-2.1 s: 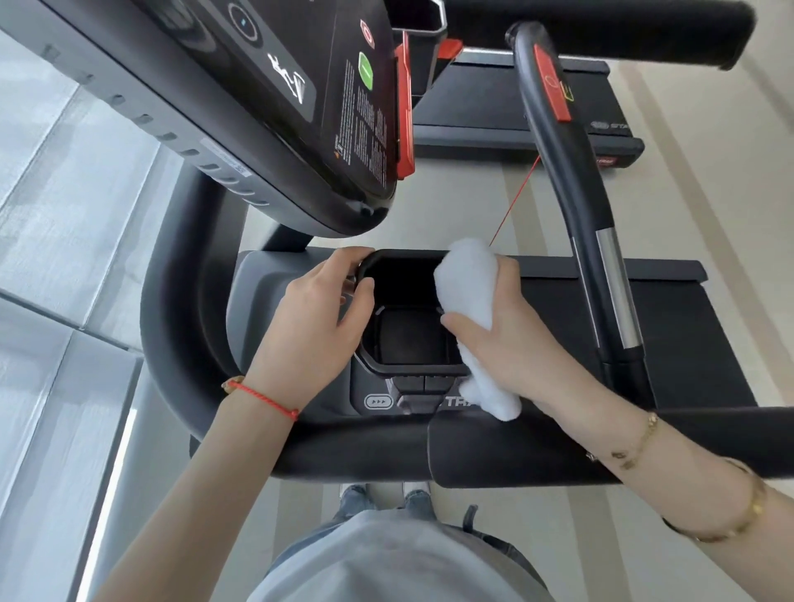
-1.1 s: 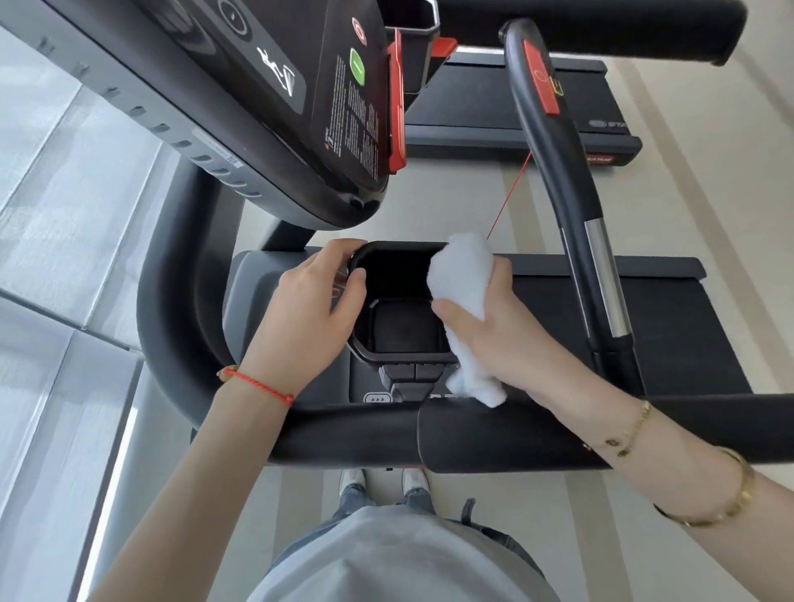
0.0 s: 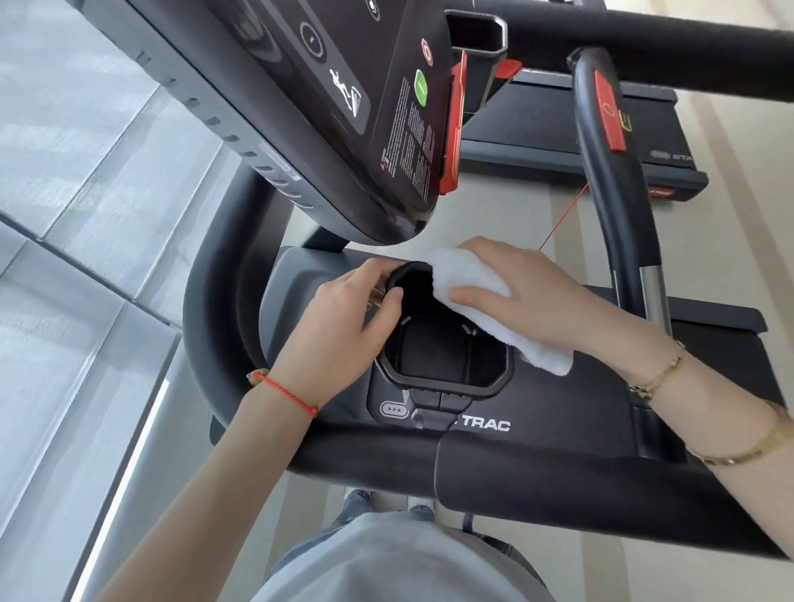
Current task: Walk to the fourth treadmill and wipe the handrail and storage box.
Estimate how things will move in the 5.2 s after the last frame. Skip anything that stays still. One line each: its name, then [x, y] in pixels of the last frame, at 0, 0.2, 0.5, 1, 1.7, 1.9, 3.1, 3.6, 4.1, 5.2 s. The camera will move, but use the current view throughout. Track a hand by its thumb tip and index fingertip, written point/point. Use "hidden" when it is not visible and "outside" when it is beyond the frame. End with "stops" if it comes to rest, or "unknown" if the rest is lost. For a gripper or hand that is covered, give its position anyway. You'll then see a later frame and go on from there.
white towel: [486, 302] [464, 289] [523, 332] [438, 370] [427, 356] [419, 348] [519, 311] [481, 305] [497, 306] [498, 344]
left hand: [396, 289]/[406, 266] [396, 291]/[404, 266] [397, 289]/[406, 266] [398, 289]/[404, 267] [388, 280]/[405, 262] [375, 266]/[407, 262] [398, 309]/[397, 268] stops
right hand: [451, 286]/[451, 259] [428, 289]/[425, 254] [497, 303]/[491, 263] [388, 381]/[424, 376] [370, 379]/[425, 380] [363, 338]/[414, 369] [493, 324]/[527, 262] [456, 295]/[457, 254] [464, 290]/[480, 270] [472, 317]/[507, 307]

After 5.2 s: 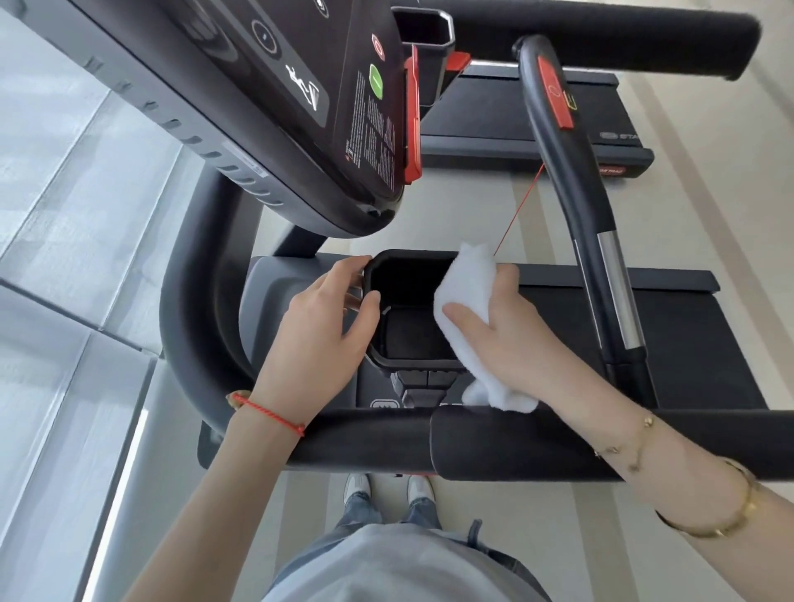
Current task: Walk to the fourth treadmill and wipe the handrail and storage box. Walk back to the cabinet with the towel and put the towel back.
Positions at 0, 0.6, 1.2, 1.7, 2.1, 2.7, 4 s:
white towel: [475, 320] [446, 312] [424, 351] [441, 345] [451, 351] [559, 458] outside
left hand: [373, 294]/[372, 259] [373, 295]/[373, 260] [374, 293]/[373, 256] [370, 292]/[367, 257] [370, 328]/[367, 285] [421, 464]/[432, 418] outside
right hand: [448, 297]/[480, 284] [434, 348]/[415, 291] [383, 373]/[406, 360] [402, 391]/[433, 360] [420, 397]/[421, 357] [529, 503]/[524, 432] outside

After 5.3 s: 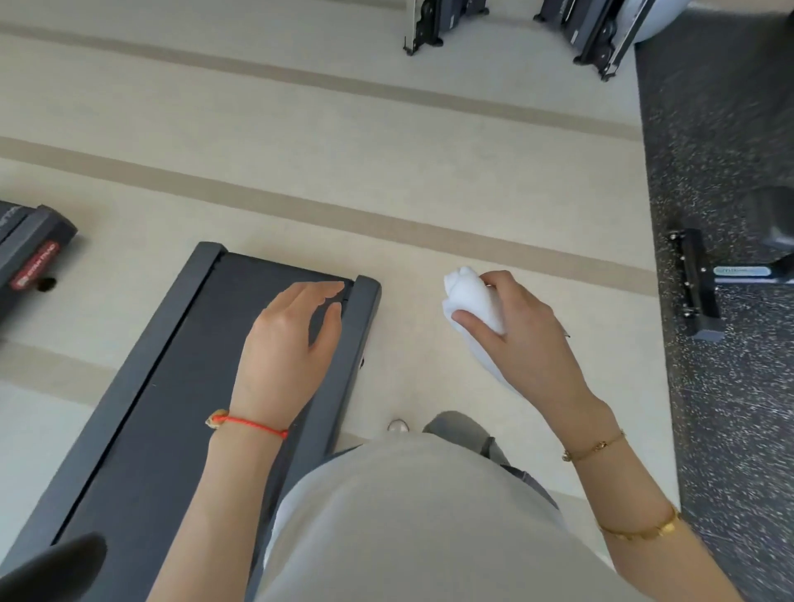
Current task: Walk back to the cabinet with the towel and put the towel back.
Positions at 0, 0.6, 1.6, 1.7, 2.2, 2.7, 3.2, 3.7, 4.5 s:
white towel: [475, 314] [477, 127] outside outside outside outside outside outside outside
left hand: [331, 308]/[338, 286] [372, 109]/[376, 103] outside outside outside outside outside outside outside
right hand: [458, 309]/[477, 291] [464, 120]/[477, 115] outside outside outside outside outside outside outside

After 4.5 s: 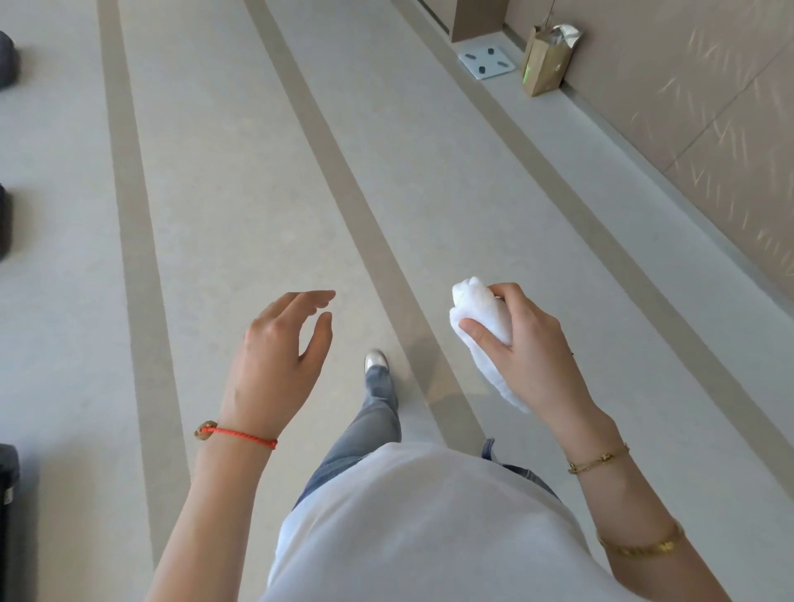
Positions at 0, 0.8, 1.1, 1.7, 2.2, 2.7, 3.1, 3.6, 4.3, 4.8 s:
white towel: [484, 328] [405, 44] outside outside outside outside outside outside outside outside
left hand: [319, 316]/[330, 299] [303, 23]/[311, 18] outside outside outside outside outside outside outside outside
right hand: [465, 318]/[484, 306] [393, 34]/[407, 38] outside outside outside outside outside outside outside outside

